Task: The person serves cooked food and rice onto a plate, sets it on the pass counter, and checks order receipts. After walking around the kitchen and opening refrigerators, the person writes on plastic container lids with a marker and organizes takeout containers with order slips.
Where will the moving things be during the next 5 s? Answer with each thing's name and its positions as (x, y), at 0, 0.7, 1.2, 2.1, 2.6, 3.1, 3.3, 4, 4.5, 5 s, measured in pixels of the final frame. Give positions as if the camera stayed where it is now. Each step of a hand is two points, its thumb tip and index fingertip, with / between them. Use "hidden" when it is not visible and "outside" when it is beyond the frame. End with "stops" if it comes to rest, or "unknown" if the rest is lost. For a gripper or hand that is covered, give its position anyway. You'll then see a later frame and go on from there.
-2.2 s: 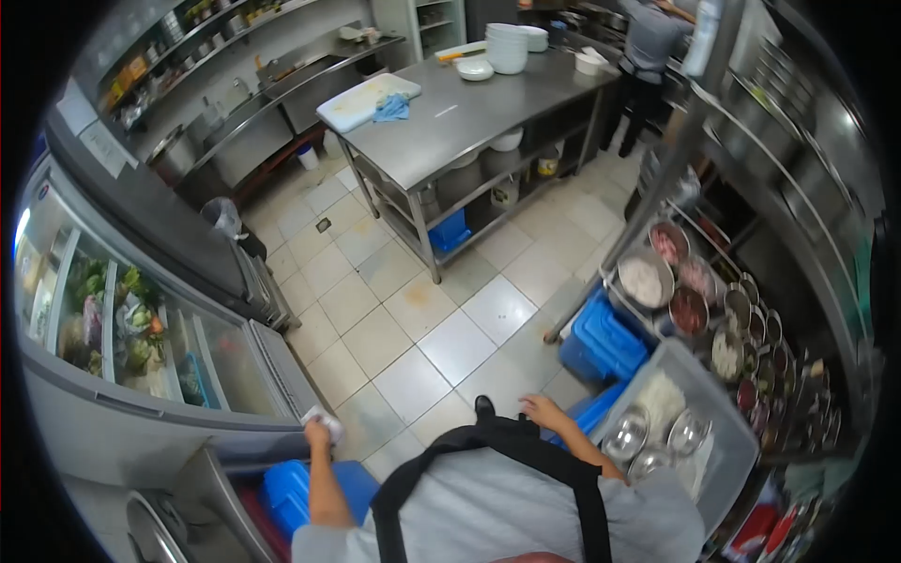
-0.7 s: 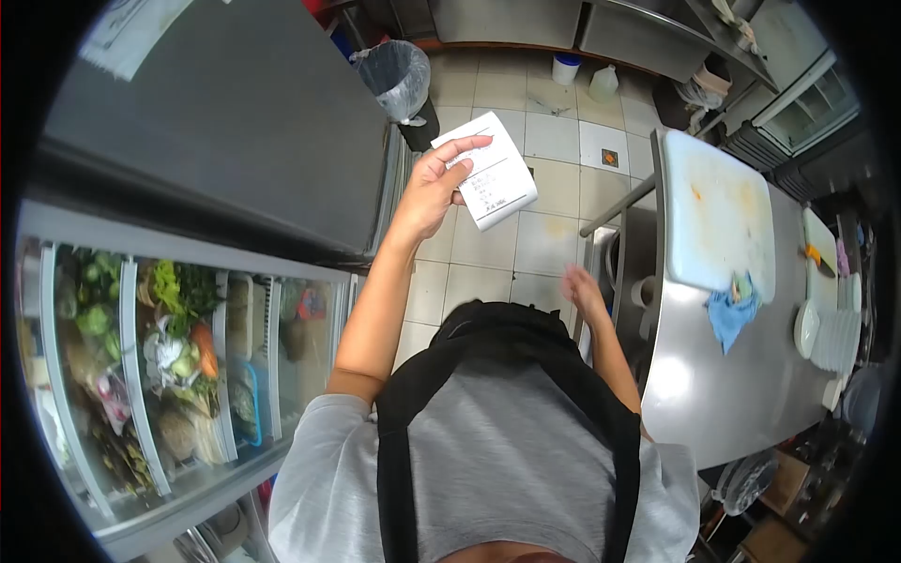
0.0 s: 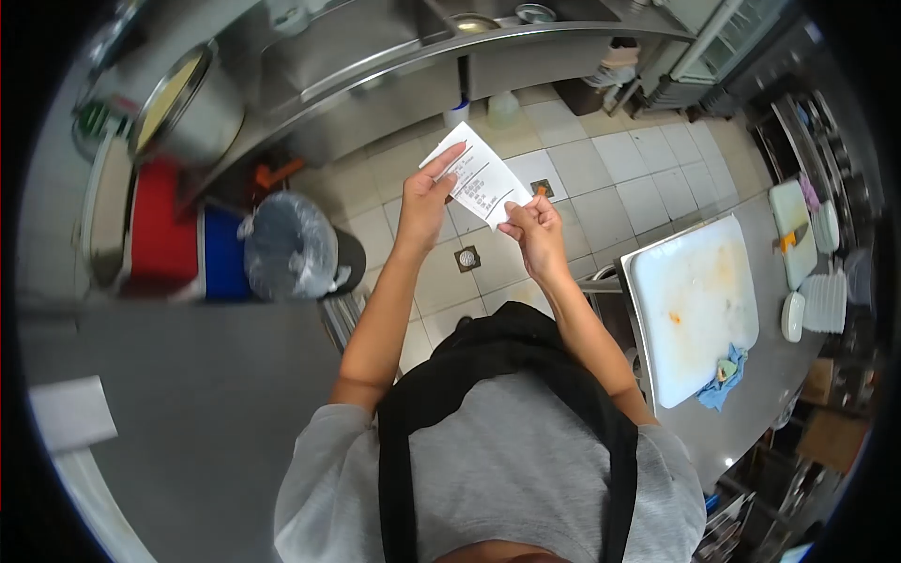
white paper order receipt: (476, 176) (507, 78) (713, 87) hidden hidden hidden hidden hidden hidden hidden
left hand: (458, 175)/(466, 146) (488, 58)/(489, 56) (678, 55)/(679, 61) (679, 105)/(676, 105) (740, 59)/(742, 59) (748, 19)/(749, 19) (756, 15)/(758, 15) (742, 7)/(745, 6) (745, 10)/(747, 8) (711, 98)/(706, 100)
right hand: (512, 205)/(516, 208) (536, 93)/(532, 88) (711, 99)/(731, 95) unknown

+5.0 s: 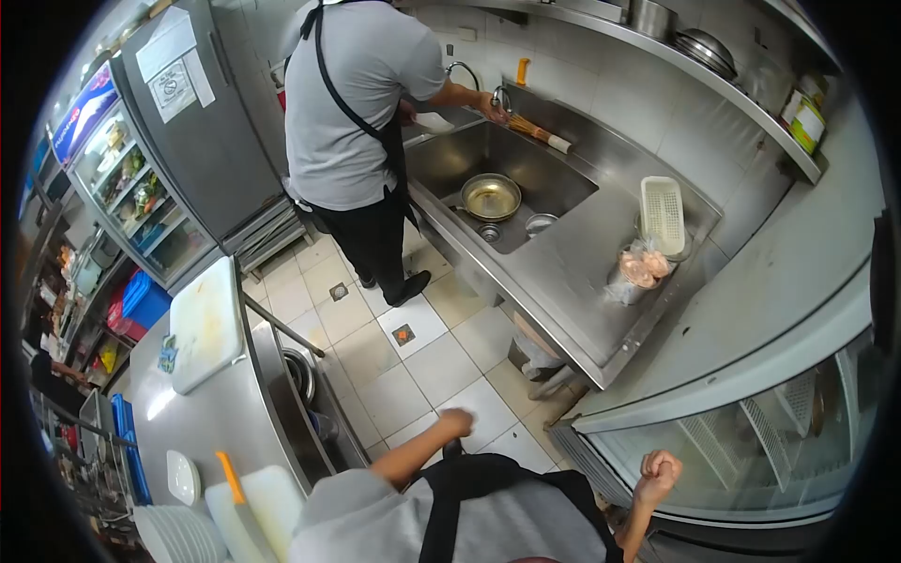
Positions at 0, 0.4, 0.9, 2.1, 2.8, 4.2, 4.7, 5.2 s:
left hand: (475, 431)/(472, 425) (383, 397)/(379, 391) (368, 408)/(363, 405) (268, 286)/(267, 285) (262, 284)/(269, 294) (327, 310)/(336, 321) (401, 298)/(407, 304) (431, 357)/(437, 362)
right hand: (660, 460)/(655, 474) (542, 337)/(546, 353) (474, 229)/(480, 238) (263, 203)/(261, 204) (203, 209)/(203, 211) (188, 267)/(192, 270) (258, 300)/(264, 302) (334, 461)/(343, 457)

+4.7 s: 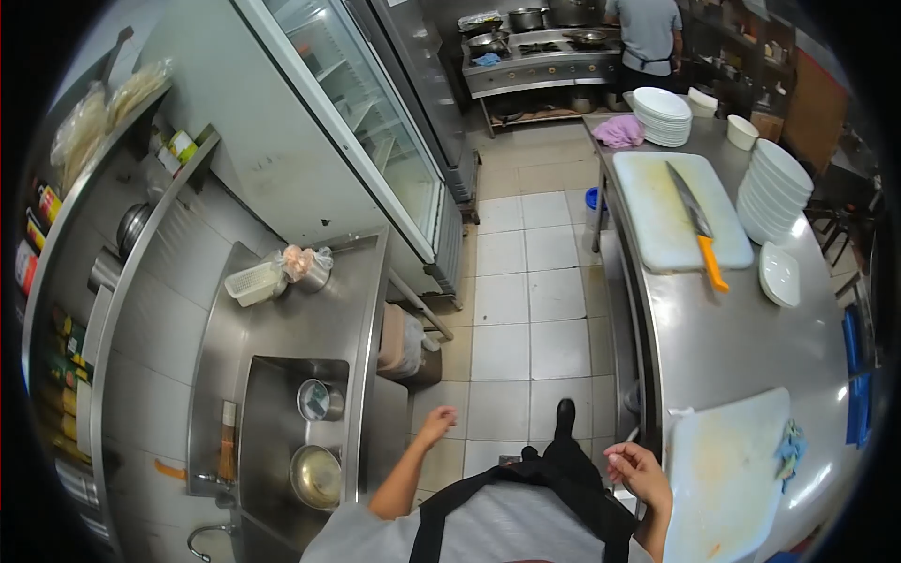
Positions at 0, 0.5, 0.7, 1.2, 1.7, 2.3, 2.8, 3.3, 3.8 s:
left hand: (457, 415)/(457, 411) (471, 343)/(472, 340) (425, 291)/(425, 287) (337, 89)/(328, 76) (323, 83)/(308, 79) (320, 87)/(306, 83) (332, 79)/(322, 69) (366, 88)/(363, 86) (449, 64)/(455, 61)
right hand: (613, 456)/(607, 454) (556, 201)/(551, 208) (527, 159)/(523, 166) (506, 109)/(504, 114) (473, 81)/(472, 85) (461, 91)/(462, 95) (462, 92)/(463, 97) (519, 144)/(522, 152) (545, 301)/(552, 314)

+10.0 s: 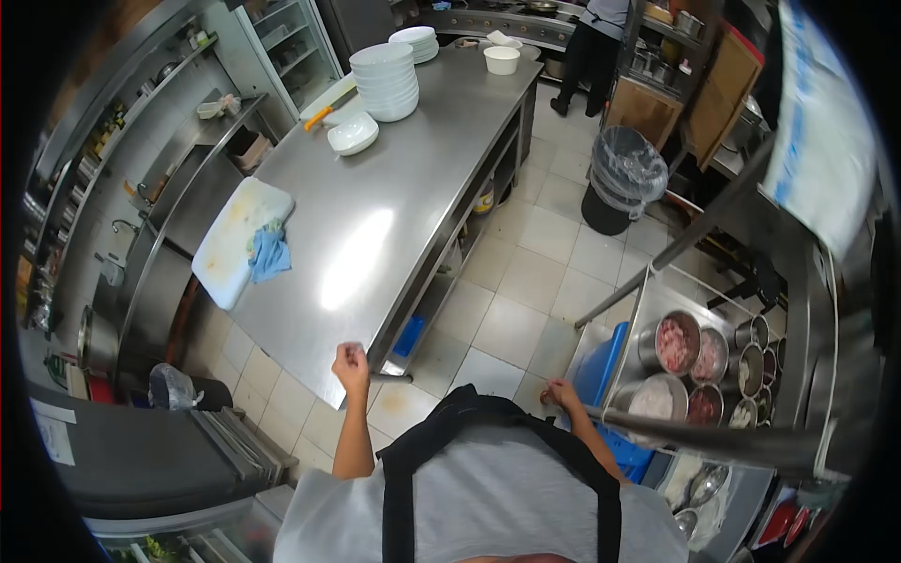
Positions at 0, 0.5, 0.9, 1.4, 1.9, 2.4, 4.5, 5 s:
left hand: (357, 347)/(355, 346) (419, 198)/(420, 196) (481, 114)/(477, 107) (492, 108)/(496, 112) (494, 111)/(495, 114) (497, 114)/(499, 117) unknown
right hand: (549, 382)/(547, 384) (573, 243)/(568, 251) (593, 16)/outside outside (586, 10)/(583, 13) (496, 58)/(512, 61) unknown

